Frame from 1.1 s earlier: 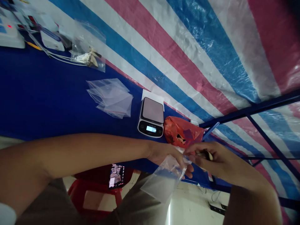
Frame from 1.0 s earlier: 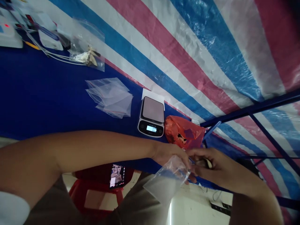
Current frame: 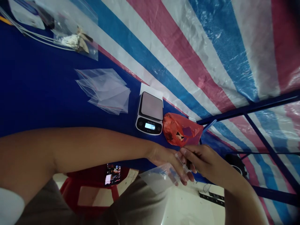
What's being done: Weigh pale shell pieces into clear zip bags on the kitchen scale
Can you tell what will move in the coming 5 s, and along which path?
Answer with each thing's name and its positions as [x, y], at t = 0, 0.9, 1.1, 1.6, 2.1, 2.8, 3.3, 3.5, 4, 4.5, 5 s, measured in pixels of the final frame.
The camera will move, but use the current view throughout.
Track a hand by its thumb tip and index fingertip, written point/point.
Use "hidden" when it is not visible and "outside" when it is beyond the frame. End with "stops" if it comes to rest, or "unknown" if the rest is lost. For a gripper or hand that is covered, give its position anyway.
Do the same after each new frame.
clear zip bag: [163, 177] [165, 175] [164, 175] [163, 175] [163, 173] [162, 171] stops
handful of pale shell pieces: hidden hidden hidden hidden hidden [192, 130] [194, 144] [195, 153] [195, 158] stops
left hand: [187, 184]/[192, 178] [183, 189]/[191, 180] [173, 191]/[190, 182] [174, 188]/[188, 181] [175, 187]/[187, 177] [179, 180]/[187, 169] [183, 179]/[188, 168] [183, 179]/[187, 170] [188, 177]/[187, 172] [187, 178]/[185, 172] [184, 180]/[185, 172]
right hand: [179, 152]/[183, 167] [189, 140]/[181, 138] [186, 135]/[184, 121] [177, 132]/[172, 129] [178, 129]/[175, 125] [184, 128]/[184, 126] unknown

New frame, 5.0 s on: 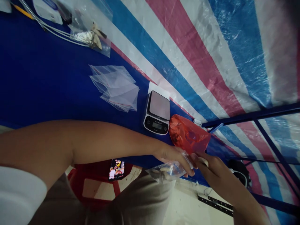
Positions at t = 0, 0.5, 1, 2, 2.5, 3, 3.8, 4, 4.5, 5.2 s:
clear zip bag: [169, 170] [170, 170] [170, 170] [165, 127] [163, 112] stops
left hand: [192, 182]/[192, 174] [191, 184]/[191, 176] [190, 185]/[190, 177] [174, 125]/[191, 122] [200, 148]/[203, 154] [172, 176]/[168, 179] [180, 178]/[169, 172] stops
right hand: [192, 158]/[189, 163] [192, 164]/[187, 164] [190, 166]/[185, 170] [172, 140]/[173, 136] [181, 141]/[180, 139] unknown

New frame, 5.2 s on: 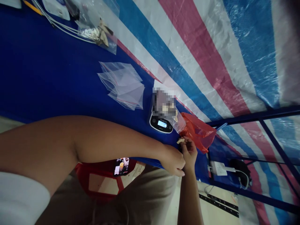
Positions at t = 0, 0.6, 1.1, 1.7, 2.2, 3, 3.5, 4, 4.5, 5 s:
clear zip bag: [168, 111] [168, 111] [168, 111] [168, 111] [168, 111] [168, 111] [168, 111] [166, 105] [174, 107] [179, 96]
pale shell piece: [180, 141] [181, 145] [181, 141] [182, 139] [184, 139] [181, 138] [183, 134] hidden hidden hidden
left hand: [183, 176]/[172, 169] [183, 176]/[171, 170] [183, 175]/[172, 168] [183, 176]/[171, 170] [184, 178]/[170, 169] [183, 177]/[170, 170] [184, 179]/[170, 169] [200, 137]/[183, 138] [165, 79]/[157, 90] [161, 70]/[156, 84]
right hand: [182, 142]/[184, 138] [184, 145]/[178, 143] [180, 141]/[180, 140] [181, 140]/[184, 138] [183, 140]/[187, 141] [180, 141]/[181, 140] [184, 135]/[185, 135] [183, 124]/[181, 123] [191, 104]/[189, 109] [203, 98]/[198, 105]

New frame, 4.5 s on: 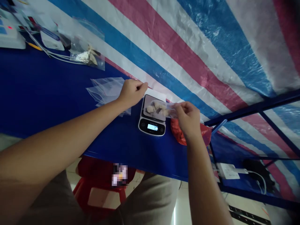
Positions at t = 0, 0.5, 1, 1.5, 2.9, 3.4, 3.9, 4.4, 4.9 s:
clear zip bag: [160, 109] [162, 98] [159, 107] stops
pale shell piece: hidden hidden hidden hidden [194, 126] [188, 131] [181, 136] [172, 142] [170, 140]
left hand: [146, 85]/[141, 96] [141, 78]/[138, 90] [152, 93]/[142, 99] [152, 95]/[143, 103] [151, 97]/[143, 104] [151, 96]/[145, 102] [157, 101]/[152, 93] [155, 98]/[143, 106] [152, 96]/[143, 106]
right hand: [173, 105]/[174, 109] [184, 97]/[183, 104] [210, 137]/[204, 138] [186, 127]/[188, 130] [190, 124]/[188, 129] unknown

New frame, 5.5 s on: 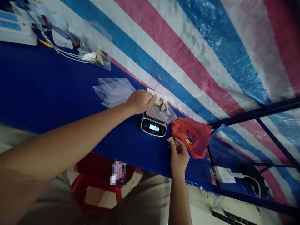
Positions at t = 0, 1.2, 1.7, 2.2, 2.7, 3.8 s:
clear zip bag: [163, 108] [163, 108] [163, 108] [163, 108] [163, 108] [171, 104]
left hand: [156, 96]/[147, 105] [154, 94]/[148, 102] [155, 94]/[148, 102] [155, 94]/[148, 101] [155, 95]/[148, 102] [150, 93]/[144, 101]
right hand: [172, 141]/[174, 139] [171, 122]/[169, 121] [209, 147]/[206, 146] [178, 140]/[174, 140] [172, 127]/[169, 125] [183, 93]/[181, 91]

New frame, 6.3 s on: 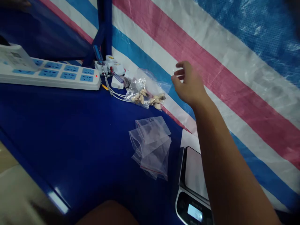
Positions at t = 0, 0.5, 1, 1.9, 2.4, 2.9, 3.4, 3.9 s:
right hand: [171, 80]/[171, 74] [146, 127]/[145, 128] unknown

